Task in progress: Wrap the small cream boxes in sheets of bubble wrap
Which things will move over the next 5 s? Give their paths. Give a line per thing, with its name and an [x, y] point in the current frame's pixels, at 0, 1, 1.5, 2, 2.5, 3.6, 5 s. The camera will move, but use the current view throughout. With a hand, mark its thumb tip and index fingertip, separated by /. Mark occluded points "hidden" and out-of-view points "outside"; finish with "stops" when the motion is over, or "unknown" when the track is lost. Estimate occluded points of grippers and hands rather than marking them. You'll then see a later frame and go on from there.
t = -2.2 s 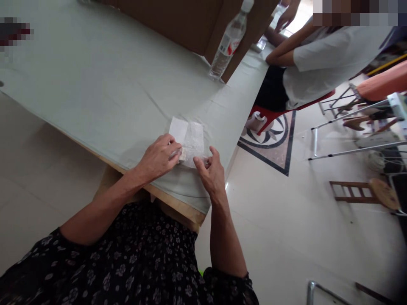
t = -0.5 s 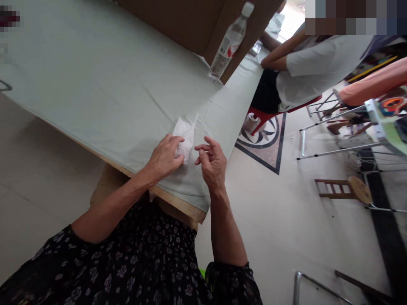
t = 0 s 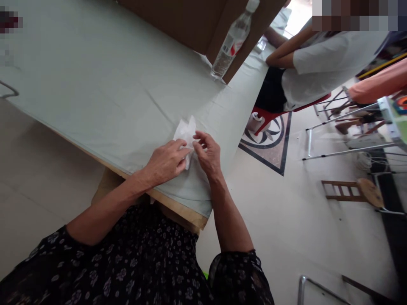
small cream box with red logo: [182, 156] [180, 158] [181, 160] [180, 159] [182, 160] [179, 166] [180, 159]
sheet of bubble wrap: [185, 141] [187, 149] [186, 157] [182, 157] [184, 158] [180, 162] [181, 155]
left hand: [181, 158]/[188, 155] [179, 157]/[182, 150] [179, 157]/[179, 150] [172, 166]/[182, 148] [184, 167]/[185, 156] [182, 146]/[178, 151] [180, 156]/[179, 137]
right hand: [193, 142]/[194, 132] [186, 137]/[185, 140] [186, 158]/[182, 157] [181, 162]/[182, 154] [190, 157]/[186, 151] [183, 163]/[178, 150] [181, 143]/[181, 146]

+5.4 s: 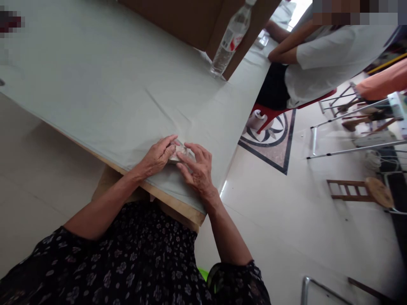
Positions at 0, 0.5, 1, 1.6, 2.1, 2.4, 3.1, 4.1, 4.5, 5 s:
sheet of bubble wrap: [179, 153] [179, 152] [179, 153] [178, 152] [180, 153] [183, 151] [185, 145] stops
left hand: [175, 146]/[179, 137] [170, 158]/[168, 130] [171, 162]/[178, 132] [172, 153]/[172, 132] [175, 155]/[176, 134] [176, 166]/[184, 136] [176, 155]/[180, 135] [182, 142]/[174, 135] [162, 133]/[162, 135] [165, 132]/[166, 133]
right hand: [176, 164]/[174, 158] [187, 162]/[199, 135] [175, 163]/[186, 140] [181, 153]/[180, 151] [187, 139]/[184, 143] [195, 116]/[194, 121] [185, 136]/[192, 137] [202, 134]/[202, 139] [206, 132]/[206, 138] [208, 132]/[207, 137]

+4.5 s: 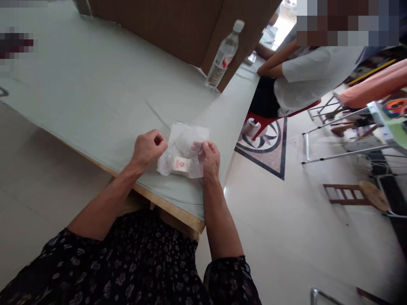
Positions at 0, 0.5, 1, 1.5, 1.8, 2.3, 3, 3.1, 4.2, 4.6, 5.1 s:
small cream box with red logo: [181, 165] [181, 165] [181, 165] [181, 165] [179, 158] [220, 148] [219, 148] [219, 148] [179, 159] stops
sheet of bubble wrap: [185, 152] [185, 152] [183, 145] [178, 158] stops
left hand: [162, 142]/[161, 143] [164, 140]/[165, 141] [171, 143]/[173, 134] [166, 166]/[169, 158] [170, 179]/[176, 151] [171, 177]/[174, 151] [165, 175]/[167, 151] [166, 169]/[168, 150] [165, 175]/[167, 151] stops
right hand: [204, 140]/[203, 146] [206, 141]/[204, 145] [198, 149]/[199, 142] [189, 175]/[185, 172] [177, 166]/[178, 150] [214, 150]/[227, 139] [192, 180]/[196, 168] [206, 170]/[208, 163] [176, 168]/[179, 148] [174, 167]/[177, 151] [174, 164]/[176, 148]

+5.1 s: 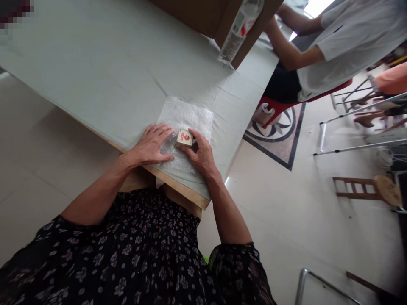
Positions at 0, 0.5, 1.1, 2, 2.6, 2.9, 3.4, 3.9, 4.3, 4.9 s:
sheet of bubble wrap: [184, 136] [184, 136] [184, 128] [186, 124] [187, 129] stops
left hand: [172, 156]/[175, 132] [166, 154]/[168, 136] [177, 149]/[175, 152] [183, 138]/[179, 141] [185, 139]/[177, 144] [185, 140]/[180, 140] [182, 139]/[179, 136] [164, 132]/[159, 124] [162, 137]/[155, 138] [167, 137]/[164, 139]
right hand: [181, 146]/[184, 129] [183, 176]/[183, 164] [194, 149]/[191, 153] [190, 144]/[192, 140] [192, 140]/[194, 143] [192, 140]/[194, 143] [185, 150]/[180, 145] [177, 148]/[176, 140] [177, 147]/[177, 142] [178, 146]/[177, 144]

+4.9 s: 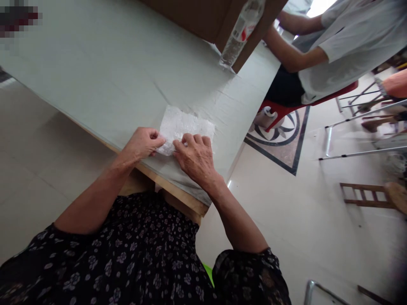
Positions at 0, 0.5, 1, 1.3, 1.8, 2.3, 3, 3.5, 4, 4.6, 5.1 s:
sheet of bubble wrap: [184, 132] [193, 129] [196, 138] [196, 139] [196, 138] [195, 138] [190, 135] stops
left hand: [165, 140]/[162, 142] [180, 143]/[177, 143] [182, 147]/[182, 145] [182, 148]/[184, 143] [184, 151]/[185, 149] [184, 152]/[188, 148] [185, 153]/[191, 144] [187, 150]/[187, 138] [184, 151]/[190, 133] [184, 152]/[194, 138] [184, 150]/[192, 147]
right hand: [176, 150]/[176, 147] [179, 152]/[178, 142] [205, 153]/[206, 144] [203, 157]/[216, 146] [198, 149]/[213, 131] [195, 148]/[208, 133] [192, 141]/[205, 128] [192, 157]/[192, 131] [196, 144]/[194, 124] [188, 128]/[199, 119] [189, 129]/[193, 132]

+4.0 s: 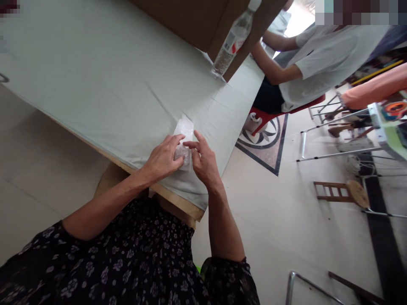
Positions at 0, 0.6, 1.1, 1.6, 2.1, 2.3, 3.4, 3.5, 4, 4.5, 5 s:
small cream box with red logo: hidden hidden hidden hidden [180, 161] [179, 157] [179, 155] [177, 153] [178, 156] [175, 161] [178, 161]
sheet of bubble wrap: [184, 141] [184, 141] [185, 140] [183, 153] [181, 161] [180, 154] [180, 150] [179, 149] [180, 152] [179, 156] [179, 155]
left hand: [180, 155]/[186, 138] [180, 156]/[190, 143] [180, 155]/[187, 151] [179, 157]/[181, 136] [173, 162]/[180, 151] [176, 164]/[181, 146] [178, 160]/[181, 134] [179, 159]/[181, 133] [176, 160]/[184, 134] [176, 155]/[181, 135] [178, 154]/[181, 135]
right hand: [192, 149]/[190, 129] [184, 133]/[194, 124] [185, 134]/[188, 137] [185, 150]/[181, 150] [185, 164]/[181, 154] [185, 151]/[184, 153] [179, 157]/[180, 151] [180, 155]/[181, 147] [181, 159]/[191, 135] [181, 157]/[188, 141] [183, 138]/[185, 130]

